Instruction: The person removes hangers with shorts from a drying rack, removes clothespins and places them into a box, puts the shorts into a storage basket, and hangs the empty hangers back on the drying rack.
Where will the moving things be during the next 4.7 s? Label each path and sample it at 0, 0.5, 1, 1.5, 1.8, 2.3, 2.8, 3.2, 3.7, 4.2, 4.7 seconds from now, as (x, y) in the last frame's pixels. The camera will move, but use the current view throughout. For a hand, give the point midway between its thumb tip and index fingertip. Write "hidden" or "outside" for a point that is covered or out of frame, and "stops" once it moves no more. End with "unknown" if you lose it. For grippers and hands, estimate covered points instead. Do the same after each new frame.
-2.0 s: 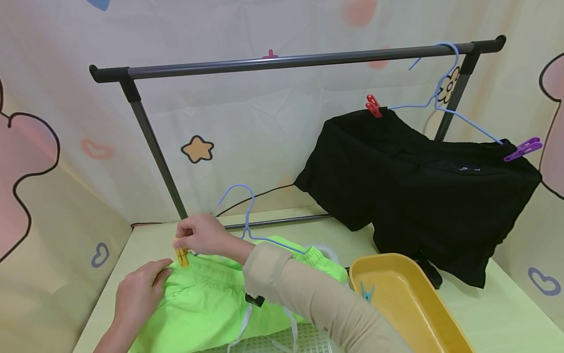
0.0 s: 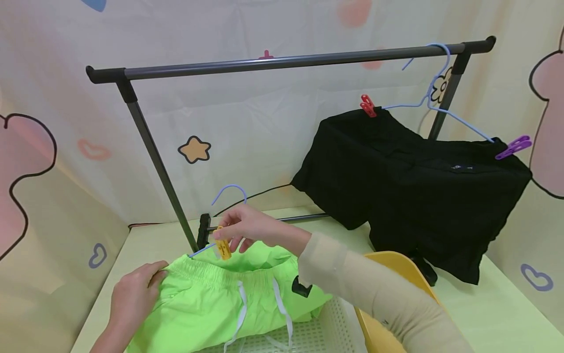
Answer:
yellow clothespin: (223, 247) (244, 248) (266, 246) (282, 245) (293, 244) (312, 241) (330, 244) (342, 250) (356, 259) (364, 268) (370, 276)
right hand: (226, 232) (244, 231) (265, 230) (280, 228) (290, 226) (308, 223) (324, 227) (337, 233) (350, 241) (357, 249) (362, 259)

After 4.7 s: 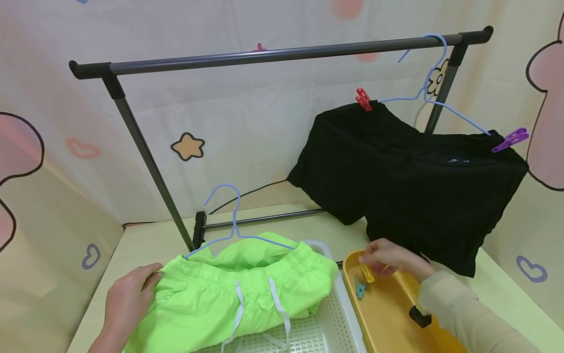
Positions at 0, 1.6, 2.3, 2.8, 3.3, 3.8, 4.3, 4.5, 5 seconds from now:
yellow clothespin: (368, 272) (381, 288) stops
right hand: (359, 254) (371, 270) (371, 271) (373, 265) (370, 257) (364, 250) (346, 245) (337, 244) (320, 238)

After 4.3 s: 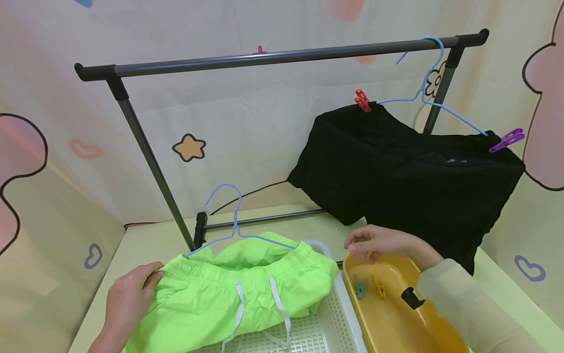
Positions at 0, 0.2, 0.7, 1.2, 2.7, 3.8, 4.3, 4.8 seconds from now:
neon green shorts: (231, 294) (231, 295) (230, 295) (230, 295) (237, 296) (243, 295) (240, 293) (237, 290)
blue wire hanger: (236, 237) (236, 238) (236, 238) (236, 238) (234, 252) (229, 254) (222, 253) (213, 250)
left hand: (174, 264) (174, 264) (174, 265) (174, 264) (198, 263) (215, 253) (206, 251) (196, 249)
right hand: (346, 244) (337, 243) (320, 238) (308, 246) (311, 256) (312, 259) (318, 258) (325, 250)

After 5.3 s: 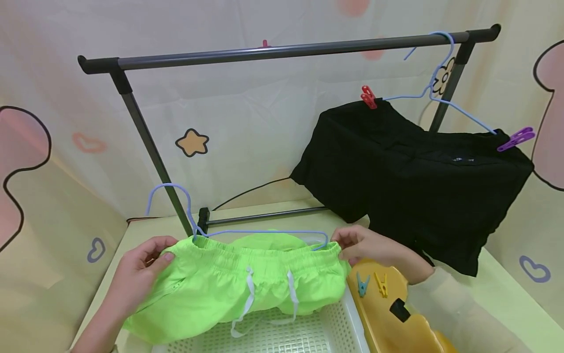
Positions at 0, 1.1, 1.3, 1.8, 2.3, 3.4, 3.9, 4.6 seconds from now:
neon green shorts: (240, 282) (246, 297) (246, 296) (245, 297) (246, 297) (250, 296) stops
blue wire hanger: (201, 238) (222, 251) (224, 252) (228, 253) (232, 252) (241, 249) (246, 248) (259, 248)
left hand: (187, 244) (208, 250) (209, 250) (212, 252) (215, 251) (223, 248) (227, 247) (231, 249)
right hand: (334, 249) (325, 276) (325, 271) (322, 251) (316, 231) (296, 235) (300, 240) (314, 238)

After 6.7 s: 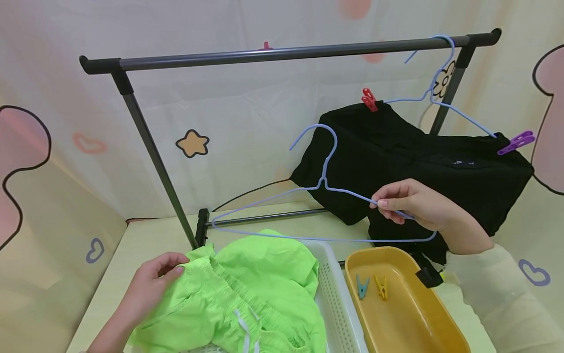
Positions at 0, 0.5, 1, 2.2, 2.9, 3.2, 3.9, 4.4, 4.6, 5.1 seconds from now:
blue wire hanger: (323, 198) (314, 166) (306, 144) (287, 122) (293, 128) (291, 128) (291, 127) (300, 131) stops
left hand: (196, 257) (187, 266) (169, 271) unknown
right hand: (372, 203) (356, 185) (342, 169) (318, 148) (320, 158) (325, 161) (339, 167) (337, 180) (330, 193) (305, 224)

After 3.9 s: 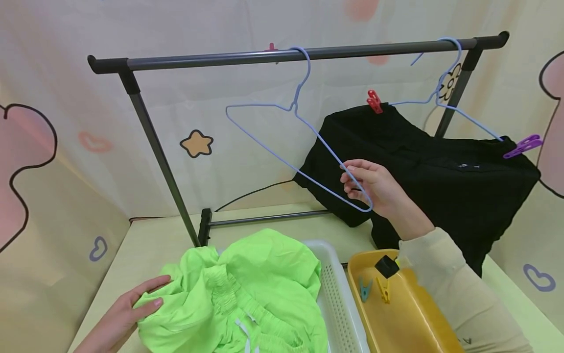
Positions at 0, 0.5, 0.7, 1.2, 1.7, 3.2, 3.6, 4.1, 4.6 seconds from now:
neon green shorts: (241, 298) (244, 297) (244, 297) (246, 296) (247, 296) (245, 299) (246, 306) (246, 310) (251, 314)
left hand: (179, 280) (210, 297) (218, 302) (230, 325) (221, 308) (196, 258) (217, 272) (239, 293) (259, 326)
right hand: (343, 169) (341, 181) (334, 194) (308, 226) (295, 241) (272, 250) (273, 273) (281, 297) (289, 311)

